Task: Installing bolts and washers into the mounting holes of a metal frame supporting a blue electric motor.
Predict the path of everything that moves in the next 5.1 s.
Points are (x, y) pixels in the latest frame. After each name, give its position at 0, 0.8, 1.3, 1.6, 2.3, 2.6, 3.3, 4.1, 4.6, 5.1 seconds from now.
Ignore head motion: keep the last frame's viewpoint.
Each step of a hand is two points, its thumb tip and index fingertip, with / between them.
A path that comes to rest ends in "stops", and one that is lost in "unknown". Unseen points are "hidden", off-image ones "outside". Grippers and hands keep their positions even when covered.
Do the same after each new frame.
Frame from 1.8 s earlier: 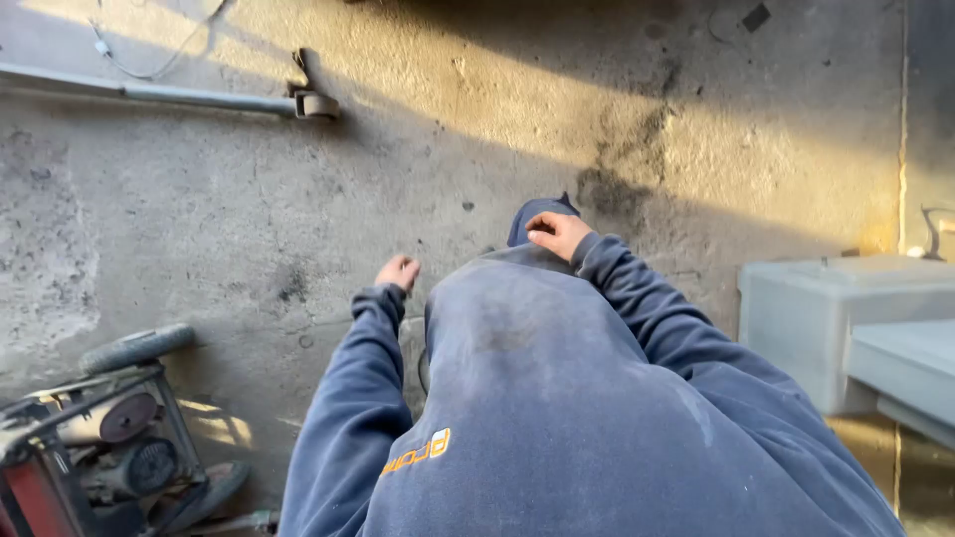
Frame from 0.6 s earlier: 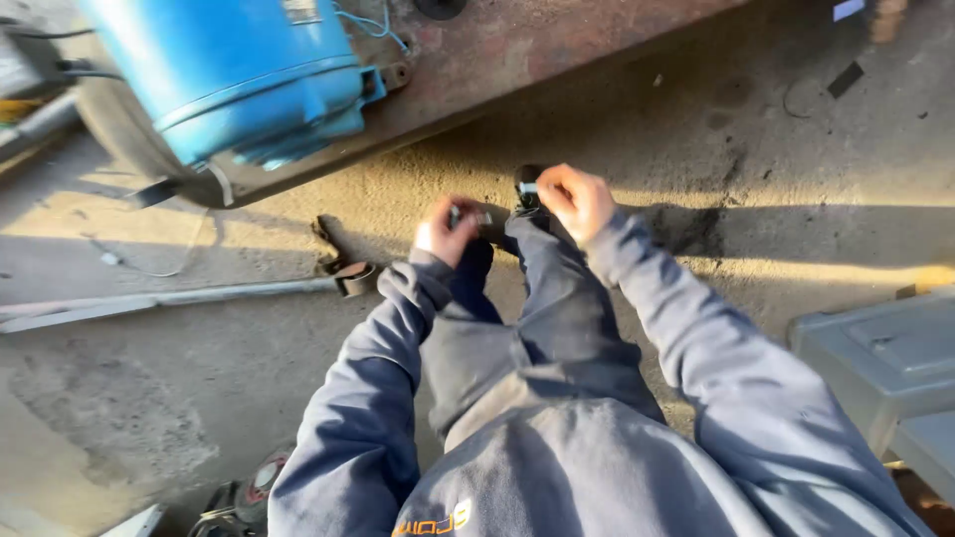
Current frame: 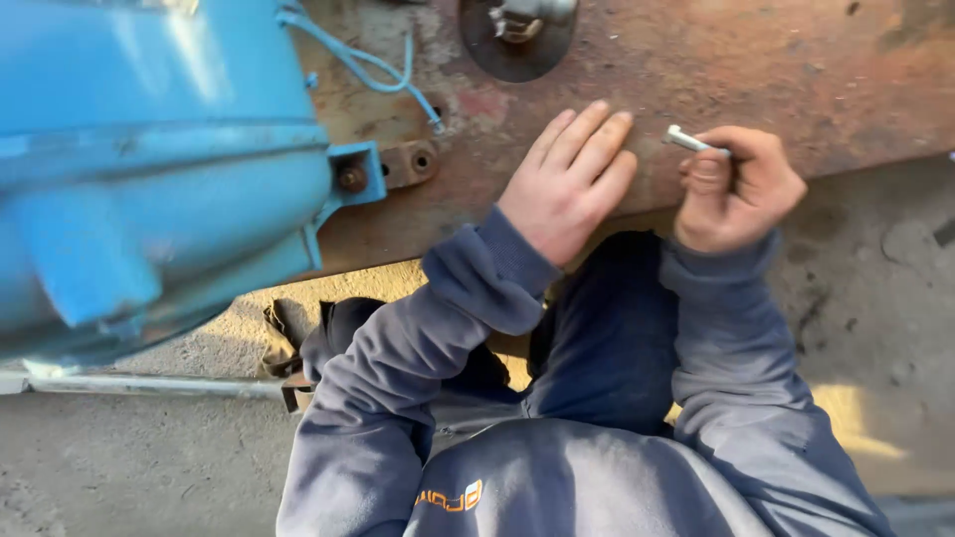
silver hex bolt: (692, 142) (577, 310) (523, 284) (528, 277) (517, 265) (521, 264) (497, 278) (549, 178) hidden hidden
silver hex bolt with washer: (530, 246) (581, 161) (581, 161) (581, 161) (581, 161) (581, 161) (581, 161) (581, 161) (589, 178) (599, 197)
pair of silver bolts with nuts: (566, 239) (607, 162) stops
silver hex nut: hidden (569, 181) (569, 181) (569, 181) (569, 181) (569, 181) (569, 181) (569, 181) (569, 193) (570, 206)
bunch of silver washers: hidden (573, 175) (573, 175) (573, 175) (573, 175) (573, 175) (573, 175) (573, 175) (576, 189) (578, 206)
left hand: (610, 186)/(626, 152) (532, 283)/(530, 265) (532, 300)/(523, 295) (533, 290)/(516, 279) (511, 272)/(510, 281) (511, 273)/(511, 284) (476, 283)/(485, 313) (548, 215)/(536, 177) (580, 194)/(580, 131) (580, 219)/(581, 177)
right hand: (712, 151)/(710, 141) (591, 309)/(584, 292) (535, 285)/(543, 275) (537, 273)/(550, 277) (525, 277)/(535, 256) (528, 276)/(539, 251) (535, 300)/(545, 288) (612, 151)/(595, 117) (611, 158)/(602, 110) (630, 203)/(628, 177)

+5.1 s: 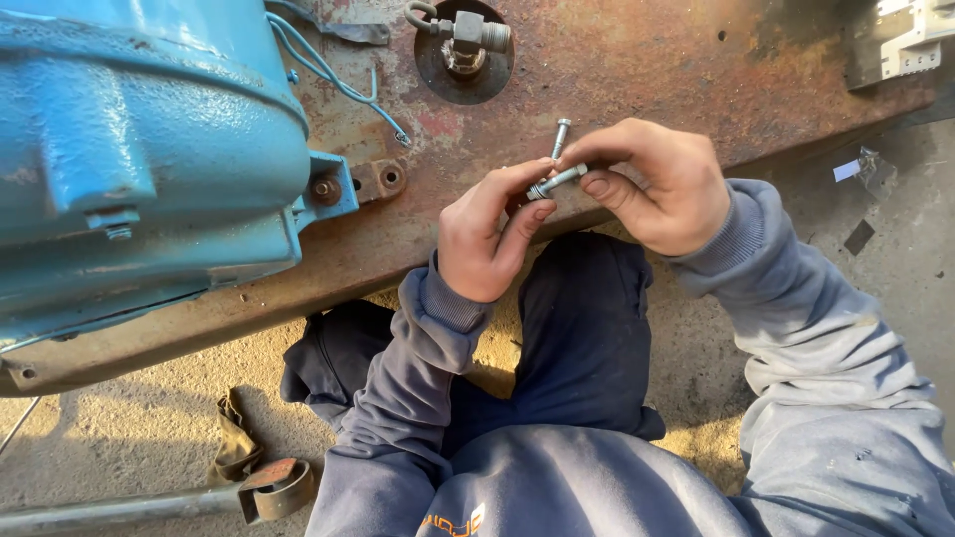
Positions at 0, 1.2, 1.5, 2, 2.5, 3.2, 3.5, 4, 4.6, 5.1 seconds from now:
silver hex bolt with washer: (558, 180) (543, 211) (572, 159) (629, 109) (557, 245) (455, 274) (482, 280) (482, 273) (476, 238) (471, 205)
bunch of silver washers: (542, 188) (533, 211) (585, 152) (592, 138) (598, 127) (604, 141) stops
left hand: (545, 203)/(540, 162) (534, 224)/(527, 175) (570, 173)/(577, 122) (638, 114)/(628, 91) (541, 251)/(539, 225) (453, 290)/(437, 277) (473, 294)/(464, 294) (475, 290)/(467, 292) (477, 297)/(484, 265) (472, 298)/(460, 273)
right hand: (586, 176)/(580, 153) (551, 211)/(553, 191) (573, 166)/(587, 122) (629, 144)/(640, 86) (607, 166)/(597, 125) (544, 249)/(551, 238) (507, 267)/(510, 249) (493, 276)/(498, 262) (500, 294)/(504, 263) (494, 210)/(485, 192)

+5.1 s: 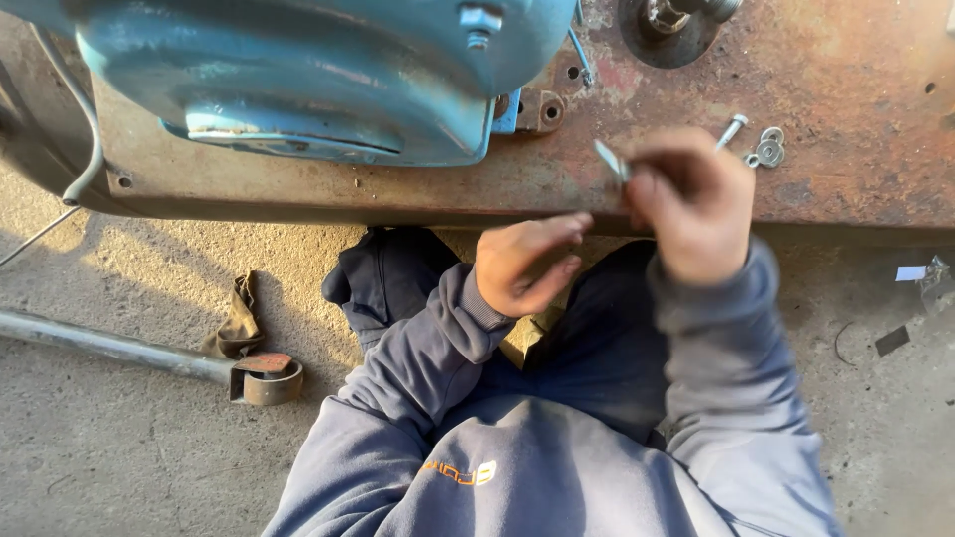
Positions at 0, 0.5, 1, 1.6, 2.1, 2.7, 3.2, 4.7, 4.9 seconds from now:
silver hex bolt with washer: (612, 161) (564, 102) (560, 103) (556, 106) (555, 105) (555, 113) stops
left hand: (570, 256)/(575, 226) (597, 273)/(614, 260) (597, 273)/(615, 260) (597, 270)/(613, 259) (605, 275)/(620, 263) (587, 262)/(606, 239) (555, 178)/(568, 111) (584, 303)/(605, 288) (599, 301)/(621, 285)
right hand: (639, 174)/(636, 152) (583, 85)/(572, 77) (568, 96)/(563, 93) (562, 98)/(574, 85) (559, 99)/(545, 52) (679, 211)/(694, 198) (678, 193)/(692, 176) (626, 174)/(598, 144) (611, 167)/(579, 139)

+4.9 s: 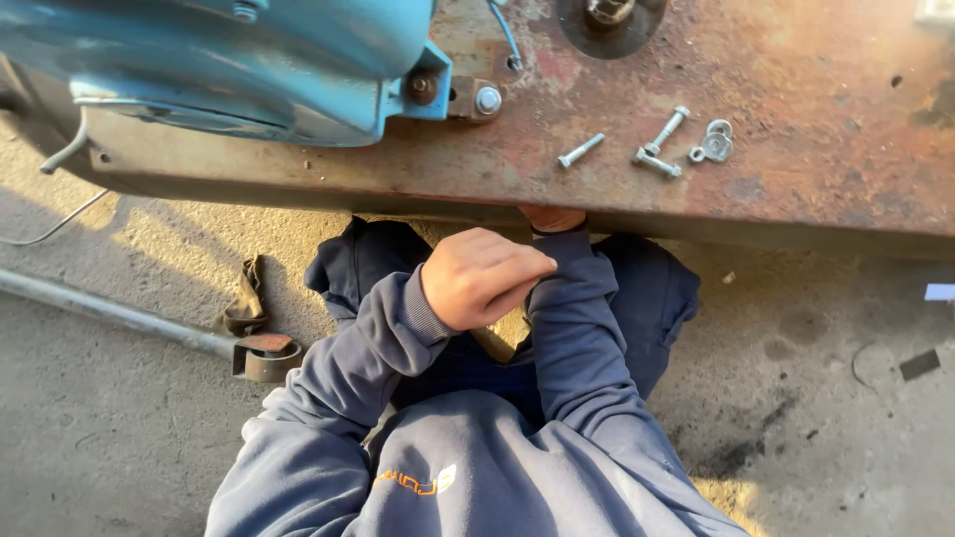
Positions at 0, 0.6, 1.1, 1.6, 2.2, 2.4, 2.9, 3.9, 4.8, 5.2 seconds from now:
left hand: (530, 281)/(547, 264) (538, 305)/(548, 292) (561, 321)/(564, 308) (555, 321)/(555, 308) (554, 277)/(557, 254) (540, 265)/(539, 247) (519, 256)/(517, 240) (532, 265)/(535, 250) (381, 215)/(377, 203) (457, 249)/(459, 240)
right hand: (581, 157)/(548, 128) (595, 164)/(558, 141) (604, 159)/(562, 140) (604, 147)/(560, 127) (600, 228)/(533, 215) (579, 228)/(524, 217) (533, 254)/(532, 239) (562, 204)/(562, 192) (535, 213)/(533, 176) (604, 222)/(548, 178)

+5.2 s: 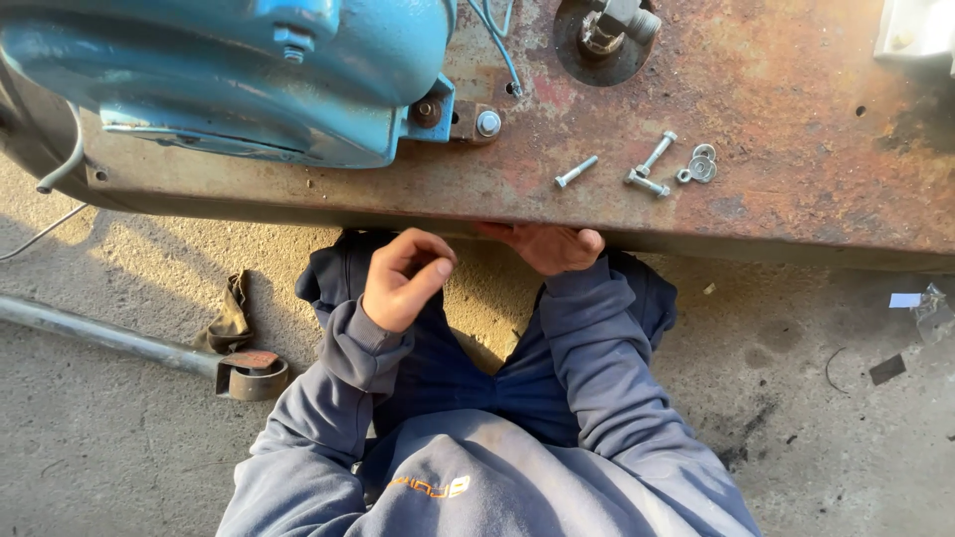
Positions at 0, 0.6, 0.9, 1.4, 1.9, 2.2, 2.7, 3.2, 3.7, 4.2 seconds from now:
left hand: (447, 266)/(448, 257) (518, 311)/(523, 285) (486, 178)/(519, 131) (510, 243)/(518, 219) (515, 277)/(516, 261) (411, 230)/(414, 220) (424, 234)/(426, 226) (457, 261)/(460, 249) (499, 302)/(506, 277) (478, 290)/(483, 263)
right hand: (588, 239)/(534, 196) (587, 242)/(506, 174) (582, 240)/(509, 162) (545, 224)/(532, 192) (575, 214)/(575, 204) (573, 208)/(579, 196) (579, 238)/(563, 198) (605, 243)/(533, 185) (590, 238)/(516, 172) (584, 234)/(515, 175)

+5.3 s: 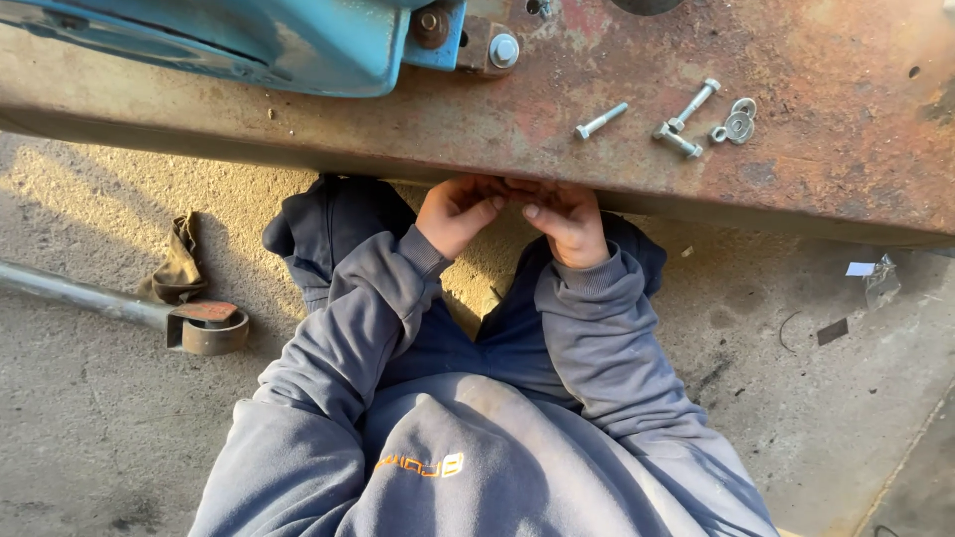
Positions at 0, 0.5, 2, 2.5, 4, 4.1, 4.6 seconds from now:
left hand: (499, 205)/(504, 193) (358, 179)/(334, 138) (299, 111)/(328, 76) (273, 136)/(309, 106) (308, 58)/(347, 27) (308, 57)/(347, 26) (317, 63)/(352, 38)
right hand: (530, 212)/(523, 171) (552, 215)/(561, 153) (536, 199)/(518, 109) (558, 182)/(547, 86) (558, 209)/(557, 136) (557, 210)/(557, 143) (545, 239)/(540, 188)

